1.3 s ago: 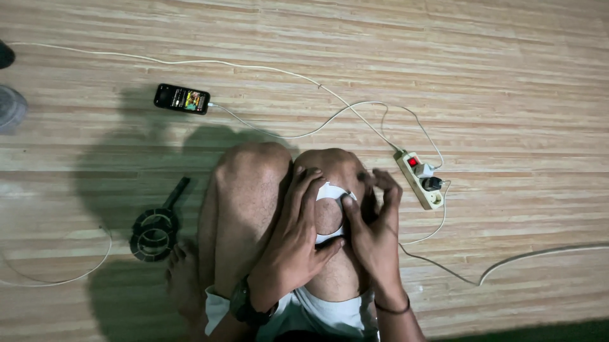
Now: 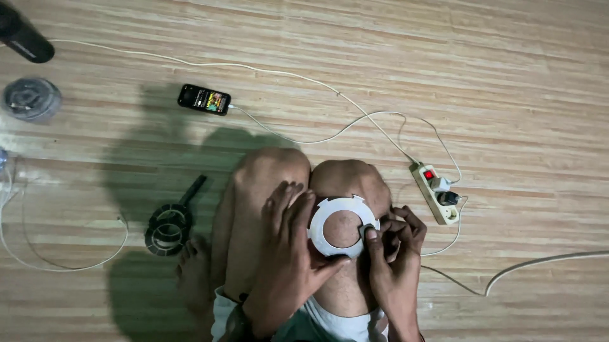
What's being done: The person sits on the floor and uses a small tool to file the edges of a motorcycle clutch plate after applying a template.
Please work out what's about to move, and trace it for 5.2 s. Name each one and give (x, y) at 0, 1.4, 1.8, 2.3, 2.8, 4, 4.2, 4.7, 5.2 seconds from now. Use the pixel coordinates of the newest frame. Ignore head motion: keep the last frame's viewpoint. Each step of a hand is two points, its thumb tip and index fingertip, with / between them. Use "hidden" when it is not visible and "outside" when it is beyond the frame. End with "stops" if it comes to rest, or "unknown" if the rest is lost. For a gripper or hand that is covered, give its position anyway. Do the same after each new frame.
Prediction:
small dark piece of sandpaper: (367, 229) (371, 249) (387, 250) (371, 218) (368, 220) (361, 192) (369, 217) (371, 211) (376, 198)
left hand: (351, 261)/(312, 196) (363, 254)/(317, 200) (360, 244)/(327, 193) (362, 249)/(330, 193) (357, 249)/(329, 194) (359, 248)/(328, 194) (358, 249)/(326, 193) (356, 249)/(331, 192) (357, 252)/(334, 195)
right hand: (368, 235)/(377, 235) (371, 256)/(371, 264) (379, 257)/(383, 266) (369, 222)/(391, 201) (369, 223)/(389, 200) (357, 197)/(378, 169) (368, 220)/(384, 192) (369, 212)/(380, 187) (373, 201)/(376, 184)

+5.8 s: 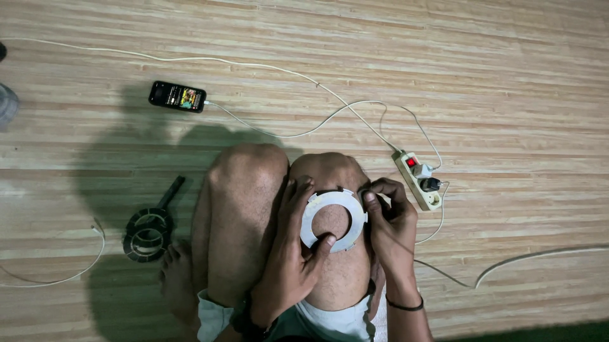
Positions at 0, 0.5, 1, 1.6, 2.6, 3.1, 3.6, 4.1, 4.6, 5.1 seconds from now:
small dark piece of sandpaper: (369, 195) (371, 215) (357, 237) (364, 237) (352, 208) (357, 206) (353, 197) (348, 196) (346, 200) (348, 205)
left hand: (335, 237)/(310, 188) (321, 222)/(316, 186) (339, 198)/(329, 155) (355, 250)/(314, 192) (347, 244)/(315, 186) (347, 243)/(315, 188) (347, 242)/(314, 188) (345, 244)/(315, 188) (347, 245)/(320, 191) (344, 246)/(320, 193)
right hand: (366, 197)/(369, 193) (367, 220)/(372, 220) (357, 260)/(360, 257) (366, 242)/(371, 238) (347, 209)/(360, 215) (349, 208)/(364, 212) (348, 200)/(362, 190) (343, 197)/(360, 183) (345, 203)/(369, 170) (347, 210)/(368, 172)

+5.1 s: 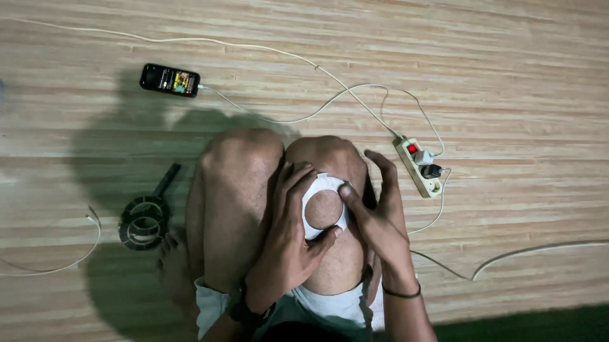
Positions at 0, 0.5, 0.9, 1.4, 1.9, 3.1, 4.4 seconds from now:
small dark piece of sandpaper: (345, 188) (347, 190) (348, 200) (350, 202) (351, 199) (349, 201) (344, 182)
right hand: (345, 193)/(367, 155) (344, 193)/(368, 151) (347, 204)/(370, 168) (348, 206)/(369, 169) (349, 202)/(366, 166) (349, 205)/(372, 169) (341, 185)/(366, 147)

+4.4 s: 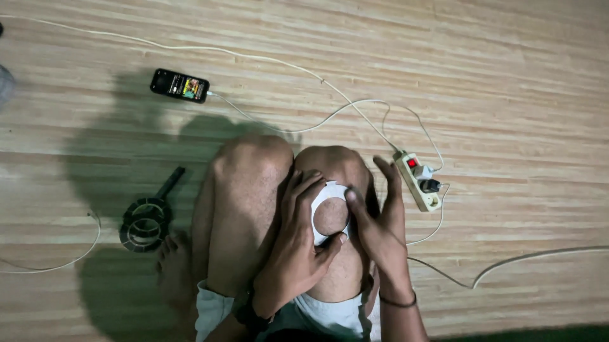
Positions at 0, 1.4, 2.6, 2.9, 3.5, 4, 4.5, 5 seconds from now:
small dark piece of sandpaper: (352, 193) (359, 199) (354, 200) (351, 188) (350, 189) (351, 180) (347, 172) (349, 179)
right hand: (349, 196)/(374, 160) (358, 203)/(381, 174) (353, 204)/(376, 174) (349, 192)/(371, 161) (348, 193)/(370, 160) (347, 185)/(369, 154) (344, 176)/(367, 145) (347, 185)/(367, 153)

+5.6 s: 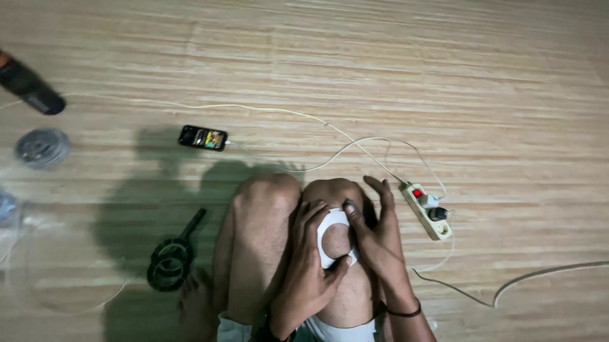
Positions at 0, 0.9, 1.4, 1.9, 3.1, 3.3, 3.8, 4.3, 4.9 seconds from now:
small dark piece of sandpaper: (350, 205) (363, 220) (364, 229) (363, 225) (360, 206) (362, 222) (364, 228) (365, 224) (362, 210)
left hand: (350, 260)/(328, 209) (357, 258)/(335, 206) stops
right hand: (347, 209)/(365, 179) (359, 223)/(380, 194) (362, 233)/(380, 204) (361, 229)/(379, 200) (356, 207)/(373, 183) (360, 225)/(378, 199) (362, 233)/(377, 203) (363, 229)/(377, 202) (359, 213)/(377, 186)

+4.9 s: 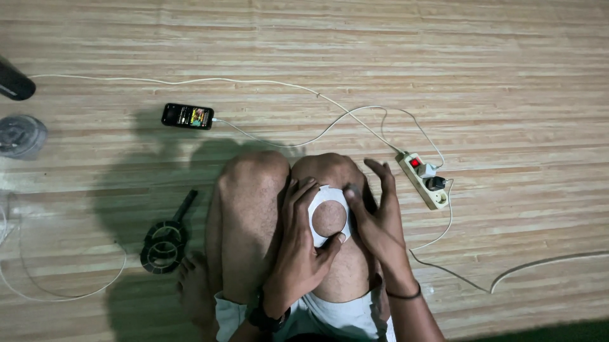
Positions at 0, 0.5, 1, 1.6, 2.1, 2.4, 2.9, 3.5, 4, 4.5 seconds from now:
metal clutch plate ring with tabs: (329, 217) (329, 218) (331, 220) (323, 218) (328, 222) (325, 219) (323, 182) (354, 80) hidden hidden
small dark piece of sandpaper: (350, 190) (350, 190) (344, 185) (359, 185) (385, 211) (376, 201) (379, 184) (436, 111) outside hidden
left hand: (344, 238)/(316, 186) (343, 240)/(317, 187) (348, 240)/(319, 189) (339, 233)/(309, 187) (350, 246)/(313, 191) (342, 234)/(311, 186) (310, 168)/(306, 154) (299, 96)/(303, 80) unknown
right hand: (347, 194)/(365, 163) (347, 195)/(364, 163) (346, 194)/(359, 157) (359, 193)/(361, 195) (376, 220)/(378, 218) (373, 218)/(372, 206) (372, 210)/(367, 177) (390, 95)/(390, 93) outside unknown

